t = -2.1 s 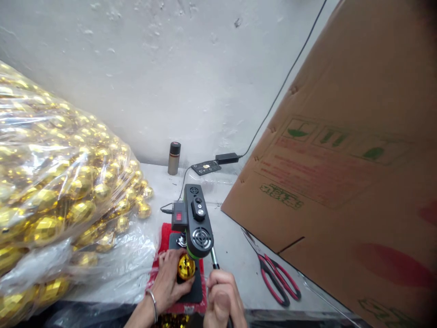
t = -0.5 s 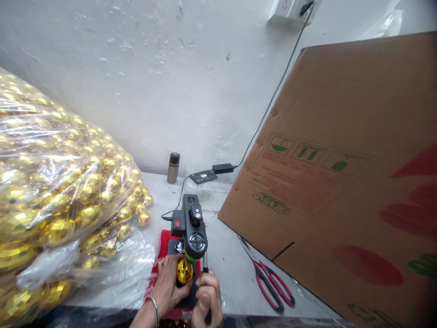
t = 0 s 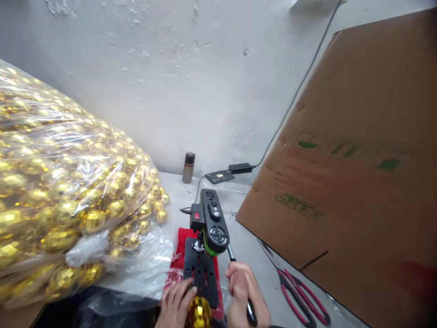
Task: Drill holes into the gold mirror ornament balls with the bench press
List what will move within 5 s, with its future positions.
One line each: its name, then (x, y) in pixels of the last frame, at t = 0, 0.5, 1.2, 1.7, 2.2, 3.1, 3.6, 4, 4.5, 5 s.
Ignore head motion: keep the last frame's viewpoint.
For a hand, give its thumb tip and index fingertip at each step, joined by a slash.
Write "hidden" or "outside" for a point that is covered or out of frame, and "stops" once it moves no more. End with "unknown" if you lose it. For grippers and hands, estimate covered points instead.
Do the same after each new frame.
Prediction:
drill press lever with black grip: (241, 284) (236, 280) (242, 281) (245, 276) (244, 279) (236, 283) (236, 285) (235, 287) (230, 289) (240, 283)
gold mirror ornament ball: hidden hidden (170, 268) (195, 268) (201, 270) (201, 271) (201, 271) (201, 270) (201, 270) outside
left hand: (189, 307)/(191, 283) (145, 243)/(145, 244) (167, 259)/(171, 255) (201, 273)/(193, 255) (206, 277)/(202, 262) (204, 278)/(201, 263) (204, 278)/(201, 263) (204, 277)/(201, 261) (204, 277)/(202, 259) (187, 324)/(195, 309)
right hand: (238, 271)/(227, 290) (236, 272)/(226, 295) (239, 267)/(230, 291) (240, 261)/(231, 283) (243, 266)/(231, 286) (239, 284)/(224, 299) (237, 286)/(223, 300) (237, 289)/(223, 301) (232, 292)/(220, 303) (238, 273)/(228, 292)

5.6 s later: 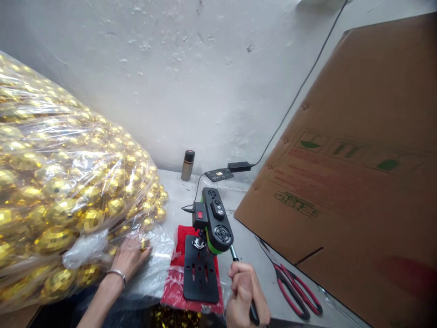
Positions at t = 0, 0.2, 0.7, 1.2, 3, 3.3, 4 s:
drill press lever with black grip: (243, 282) (244, 282) (252, 278) (253, 278) hidden (241, 283) (241, 284)
gold mirror ornament ball: (141, 243) (160, 261) (185, 263) (198, 264) (204, 266) stops
left hand: (149, 245)/(148, 242) (166, 256)/(163, 248) (182, 256)/(183, 253) (199, 268)/(191, 254) (206, 276)/(203, 257) stops
right hand: (243, 274)/(232, 294) (243, 274)/(233, 294) (246, 266)/(236, 284) (248, 262)/(238, 281) unknown

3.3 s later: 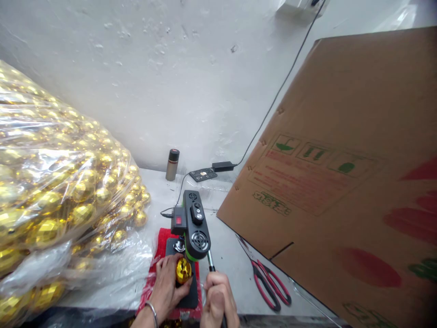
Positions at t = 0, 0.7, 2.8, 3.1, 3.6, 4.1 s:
drill press lever with black grip: (216, 288) (216, 288) (216, 287) (218, 288) (228, 279) (227, 283)
gold mirror ornament ball: hidden hidden hidden (146, 271) (176, 270) (184, 269)
left hand: (185, 279)/(184, 259) (185, 279)/(184, 258) (132, 246)/(134, 239) (145, 265)/(146, 258) (180, 273)/(171, 255) (187, 277)/(183, 258)
right hand: (218, 287)/(204, 310) (219, 292)/(204, 307) (215, 275)/(203, 291) (220, 273)/(209, 297) (224, 258)/(212, 283) (227, 265)/(213, 289)

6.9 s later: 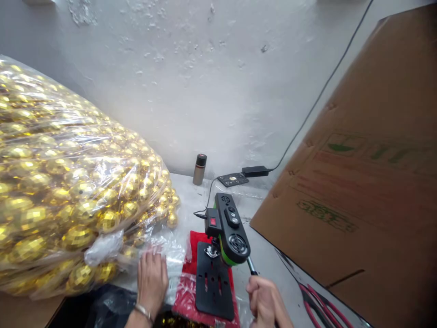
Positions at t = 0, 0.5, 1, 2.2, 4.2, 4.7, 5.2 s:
drill press lever with black grip: hidden hidden hidden (273, 297) hidden hidden (257, 298)
gold mirror ornament ball: hidden hidden hidden (202, 266) (217, 280) stops
left hand: (162, 264)/(165, 250) (165, 249)/(168, 243) unknown

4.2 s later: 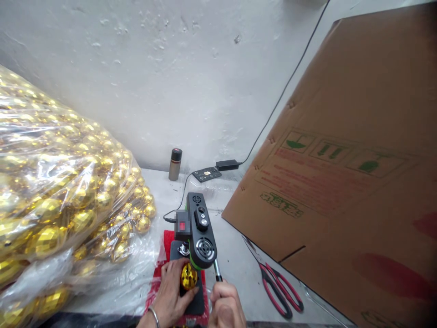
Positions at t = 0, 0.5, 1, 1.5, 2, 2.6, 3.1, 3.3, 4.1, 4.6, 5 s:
drill press lever with black grip: hidden hidden (222, 295) (216, 299) (235, 294) (227, 302) (233, 296) stops
gold mirror ornament ball: (189, 276) (189, 276) (189, 275) (188, 273) (182, 286) hidden hidden hidden hidden hidden hidden
gold mirror ornament ball: hidden hidden hidden hidden hidden hidden (166, 277) (171, 276) (182, 273) (178, 266) (187, 274)
left hand: (192, 286)/(190, 264) (194, 285)/(190, 265) (194, 284)/(190, 264) (192, 284)/(189, 262) (187, 297)/(181, 272) (127, 249)/(129, 237) (168, 274)/(166, 262) (177, 279)/(172, 258) (188, 280)/(186, 260) (180, 272)/(178, 253) (191, 282)/(188, 260)

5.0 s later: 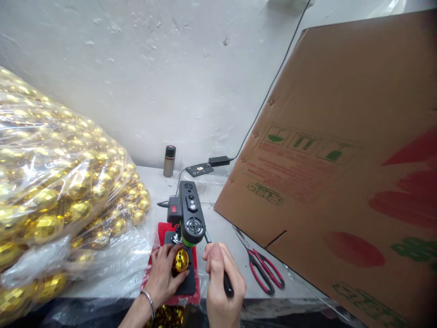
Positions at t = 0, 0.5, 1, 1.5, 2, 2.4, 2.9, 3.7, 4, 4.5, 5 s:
drill press lever with black grip: (218, 264) (214, 275) (211, 274) (211, 273) (211, 273) (211, 273) (206, 275) (211, 269) (211, 267) (218, 264) (217, 268)
gold mirror ornament ball: hidden hidden hidden hidden hidden hidden hidden hidden hidden (147, 271) (176, 258)
left hand: (184, 267)/(182, 248) (186, 267)/(184, 252) (186, 268)/(183, 253) (186, 269)/(183, 253) (186, 269)/(183, 253) (186, 269)/(184, 252) (186, 268)/(184, 250) (146, 274)/(149, 254) (132, 221)/(134, 215) (143, 265)/(148, 255) (179, 265)/(174, 247)
right hand: (215, 247)/(206, 270) (214, 263)/(202, 285) (212, 272)/(199, 290) (212, 273)/(200, 290) (211, 274)/(199, 289) (213, 275)/(199, 290) (207, 276)/(197, 289) (209, 260)/(200, 283) (211, 262)/(201, 283) (213, 250)/(204, 270) (213, 255)/(204, 272)

